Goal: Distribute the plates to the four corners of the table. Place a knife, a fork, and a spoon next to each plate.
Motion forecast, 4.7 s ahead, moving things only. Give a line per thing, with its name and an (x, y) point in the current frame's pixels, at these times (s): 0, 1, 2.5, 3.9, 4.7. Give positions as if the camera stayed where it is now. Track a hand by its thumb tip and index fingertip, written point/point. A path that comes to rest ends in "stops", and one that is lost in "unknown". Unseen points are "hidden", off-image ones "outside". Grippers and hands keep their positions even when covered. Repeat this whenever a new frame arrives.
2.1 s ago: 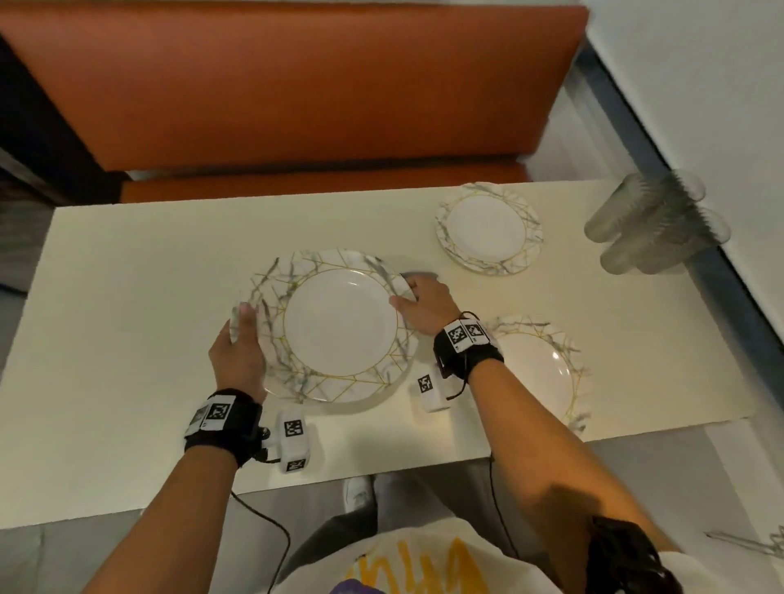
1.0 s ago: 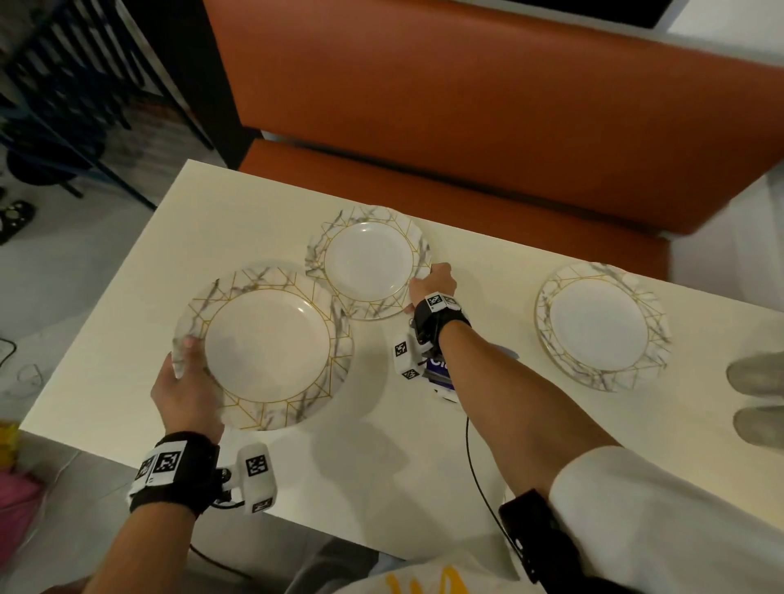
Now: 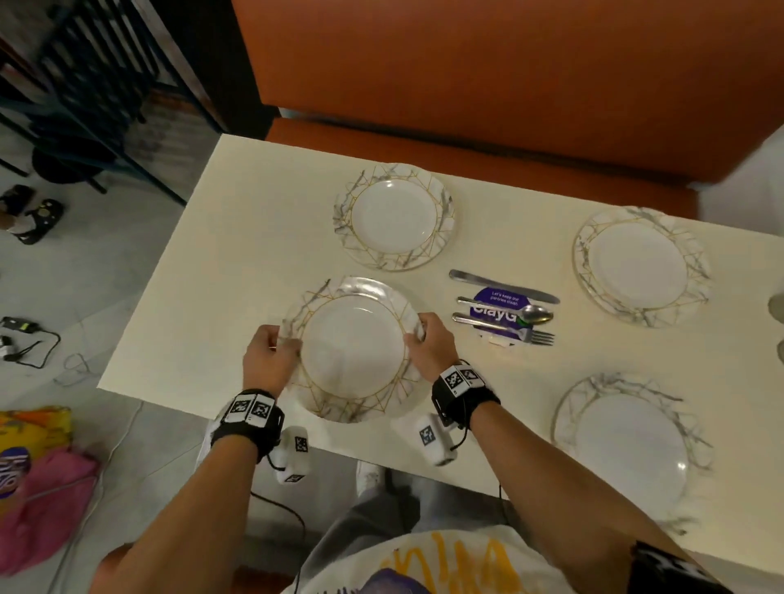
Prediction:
white marble-rimmed plate: (353, 348) (343, 379) stops
silver table knife: hidden hidden hidden (452, 378) (448, 402)
silver table knife: (505, 287) (505, 287) (505, 286) (395, 321) (385, 329)
left hand: (295, 340)/(290, 336) (318, 335)/(320, 322) (483, 286)/(486, 283) (383, 353)/(397, 355) (370, 359)/(384, 360)
right hand: (408, 334)/(415, 318) (450, 371)/(445, 360) (524, 295)/(524, 283) (457, 382)/(455, 376) (450, 415)/(447, 382)

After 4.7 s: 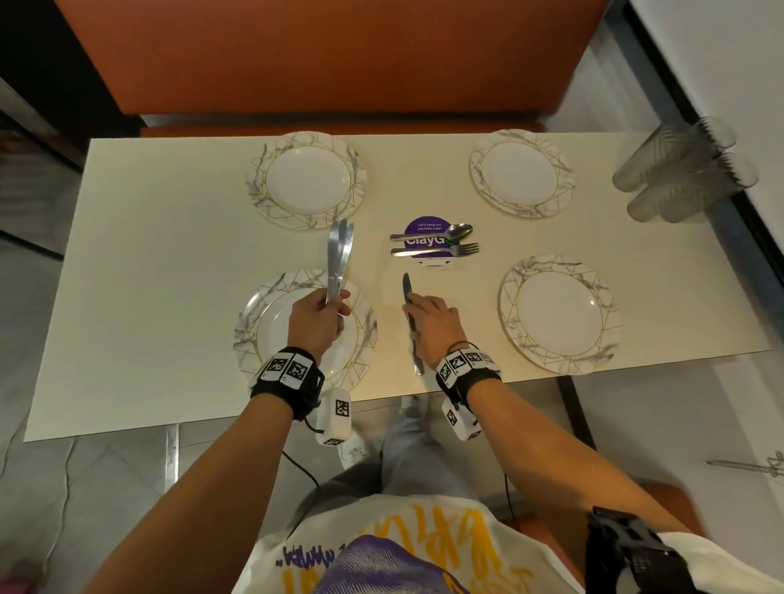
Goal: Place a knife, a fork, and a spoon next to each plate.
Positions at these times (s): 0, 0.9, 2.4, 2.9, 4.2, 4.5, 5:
silver table knife: (412, 322) (389, 335) stops
silver table knife: hidden hidden (599, 278) (623, 316) (613, 316) stops
silver table knife: (338, 266) (346, 265) (534, 243) (577, 246) (576, 250) (586, 249) (596, 217)
left hand: (333, 298)/(346, 296) (335, 299)/(347, 286) (515, 272)/(526, 271) (559, 275)/(570, 270) (558, 275)/(568, 271) (567, 273)/(576, 272) (573, 248)/(578, 245)
right hand: (417, 333)/(406, 307) (398, 345)/(385, 315) (612, 271)/(591, 274) (632, 308)/(633, 306) (626, 313)/(617, 290) (632, 294)/(627, 277) (599, 191)/(594, 196)

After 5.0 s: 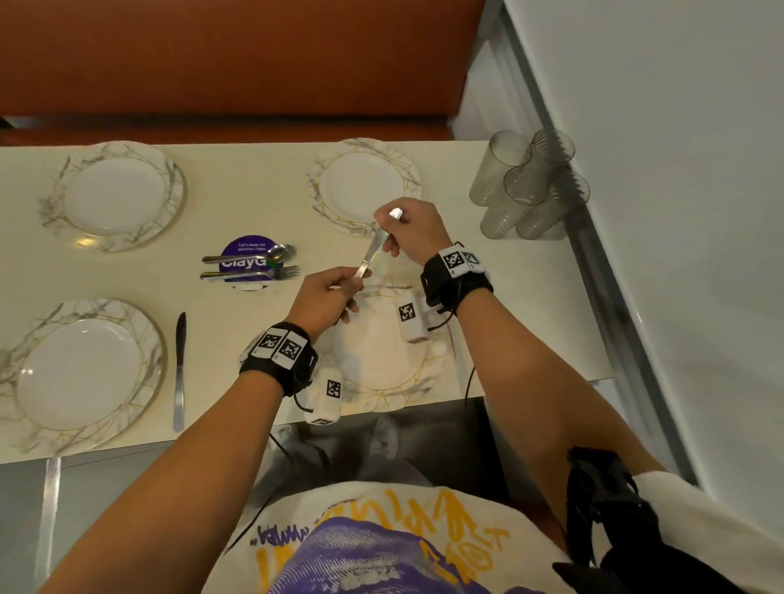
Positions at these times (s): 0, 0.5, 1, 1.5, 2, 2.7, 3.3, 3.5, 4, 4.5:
silver table knife: (376, 246) (223, 181) (239, 192) (279, 190) (286, 195) (297, 189) stops
silver table knife: hidden hidden hidden (323, 219) (350, 210) (357, 217) (351, 212) (342, 208) (217, 190) (23, 212)
left hand: (356, 280)/(367, 275) (202, 146)/(200, 147) (235, 191)/(241, 183) (278, 184)/(277, 180) (287, 184)/(276, 185) (299, 197)/(292, 176) (299, 194)/(292, 174) (292, 188)/(286, 172) (215, 192)/(212, 176) (16, 214)/(24, 210)
right hand: (382, 216)/(382, 222) (257, 226)/(258, 221) (241, 208)/(253, 208) (324, 230)/(327, 228) (355, 221)/(356, 219) (361, 228)/(361, 226) (356, 222)/(356, 221) (347, 218)/(347, 218) (216, 209)/(225, 206) (101, 256)/(94, 253)

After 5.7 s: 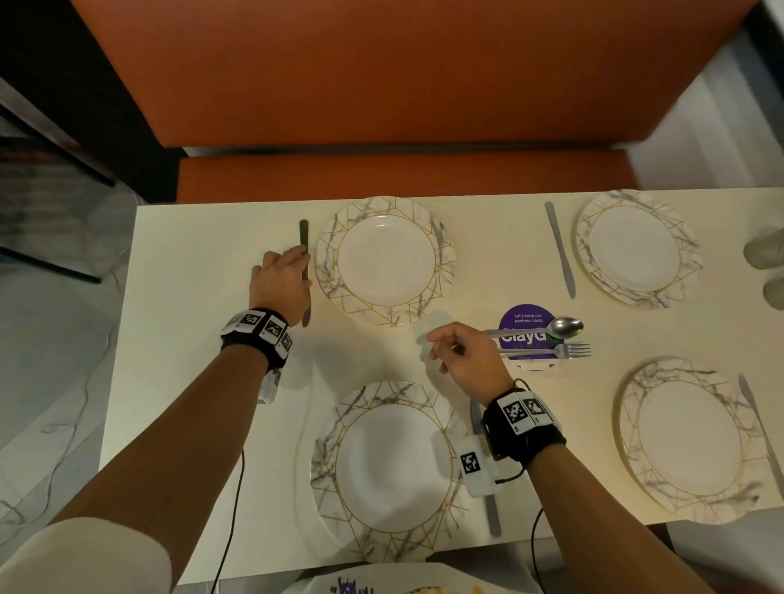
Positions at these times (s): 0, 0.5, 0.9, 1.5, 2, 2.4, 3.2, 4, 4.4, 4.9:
silver spoon: hidden hidden hidden hidden hidden hidden (530, 445) (511, 464) (509, 465) (517, 467)
silver spoon: (539, 329) (539, 329) (539, 329) (534, 328) (552, 291) (534, 311) (453, 424) (449, 428) (456, 427) (517, 441)
left hand: (303, 285)/(303, 261) (303, 274)/(303, 253) (350, 270)/(352, 258) (523, 325)/(526, 320) (553, 297)/(567, 297) (554, 313)/(554, 314) (475, 426)/(468, 429) (466, 434)/(460, 432) (474, 438)/(469, 430) (540, 456)/(534, 455)
right hand: (443, 344)/(431, 339) (448, 345)/(436, 340) (492, 343)/(480, 340) (571, 324)/(574, 321) (598, 263)/(595, 263) (551, 293)/(552, 297) (521, 428)/(526, 431) (515, 472)/(504, 450) (513, 473)/(504, 451) (550, 441)/(539, 432)

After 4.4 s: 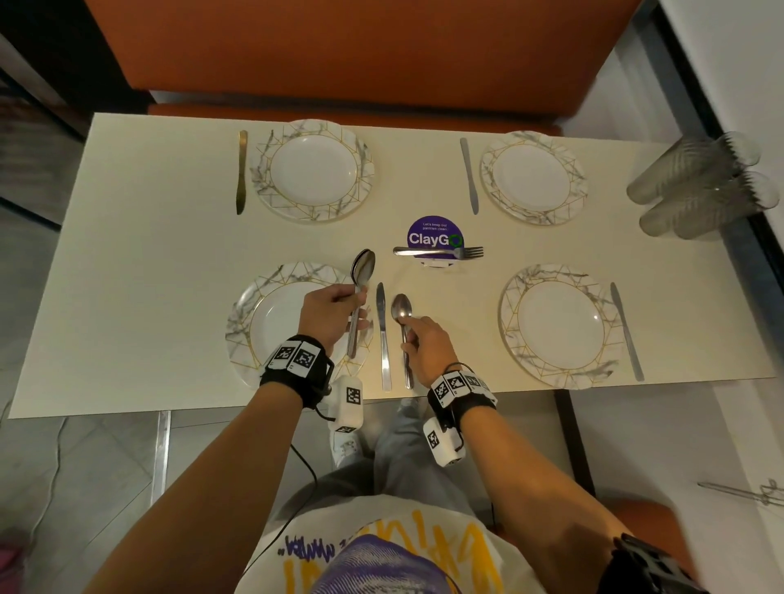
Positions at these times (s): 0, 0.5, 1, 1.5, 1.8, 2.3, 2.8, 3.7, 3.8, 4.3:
silver spoon: hidden hidden hidden (652, 298) (651, 329) (651, 334) (641, 329) stops
silver spoon: (358, 299) (408, 309) (516, 287) (589, 278) (586, 285) (584, 289) (586, 286) (597, 268) (587, 253) (493, 191)
left hand: (364, 295)/(363, 293) (415, 305)/(412, 309) (525, 287)/(514, 288) (587, 277)/(595, 286) (583, 285)/(594, 286) (582, 286)/(589, 289) (577, 291)/(591, 284) (589, 267)/(595, 278) (580, 259)/(587, 263) (489, 185)/(478, 173)
right hand: (408, 346)/(402, 329) (424, 295)/(420, 295) (522, 266)/(520, 280) (656, 288)/(648, 287) (659, 320)/(649, 324) (658, 335)/(650, 323) (652, 335)/(642, 322) (609, 241)/(601, 237) (596, 229)/(589, 227) (503, 227)/(505, 219)

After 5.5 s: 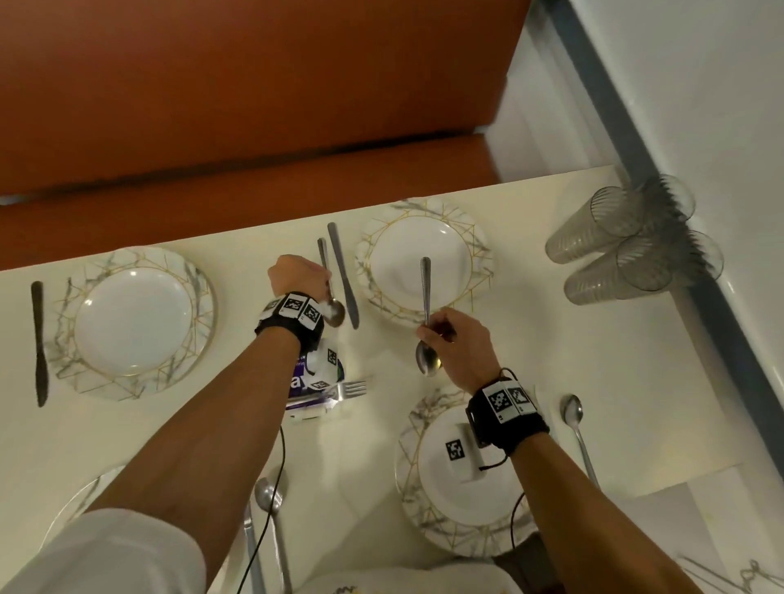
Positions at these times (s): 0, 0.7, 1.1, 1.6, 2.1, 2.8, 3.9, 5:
silver spoon: (426, 318) (426, 328) (425, 327) (418, 326) (257, 348) outside outside outside
left hand: (327, 276)/(328, 277) (319, 284)/(316, 263) (319, 284)/(314, 260) (319, 285)/(314, 261) (265, 334)/(268, 328) outside (4, 365)/(6, 341) (165, 379)/(173, 375)
right hand: (421, 329)/(428, 331) (423, 338)/(427, 342) (422, 336)/(426, 340) (416, 335)/(421, 339) (273, 343)/(276, 348) (89, 447)/(73, 448) (146, 424)/(130, 426) (274, 401)/(268, 398)

